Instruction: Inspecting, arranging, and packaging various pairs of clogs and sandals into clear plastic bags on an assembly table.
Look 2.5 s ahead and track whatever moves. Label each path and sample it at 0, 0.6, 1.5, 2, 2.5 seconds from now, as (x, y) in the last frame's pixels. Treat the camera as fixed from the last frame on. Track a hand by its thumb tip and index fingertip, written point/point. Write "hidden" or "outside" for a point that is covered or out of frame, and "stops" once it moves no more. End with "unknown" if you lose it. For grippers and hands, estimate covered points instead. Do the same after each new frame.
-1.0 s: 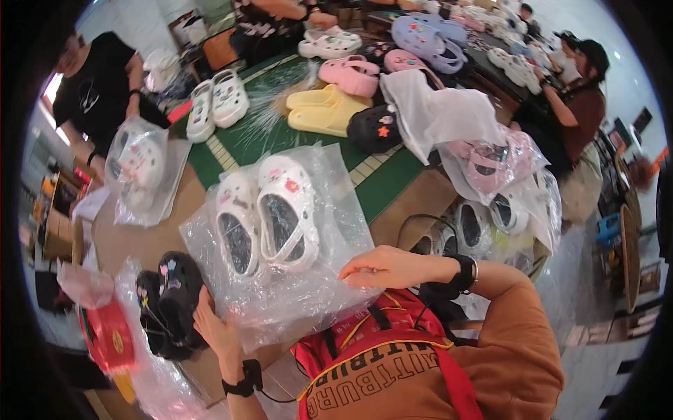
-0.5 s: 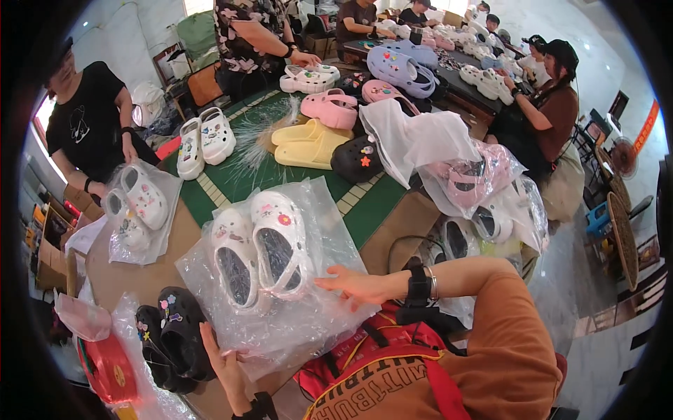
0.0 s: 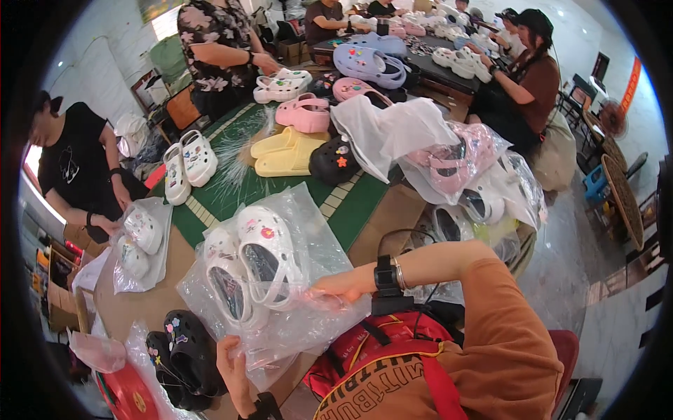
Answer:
left hand: (244, 357)/(236, 342) (248, 348)/(244, 334) (300, 347)/(298, 339) (311, 339)/(308, 311) (337, 348)/(340, 331)
right hand: (302, 298)/(308, 309) (295, 307)/(293, 315) (326, 266)/(326, 276) (321, 302)/(317, 319) (316, 313)/(315, 322)

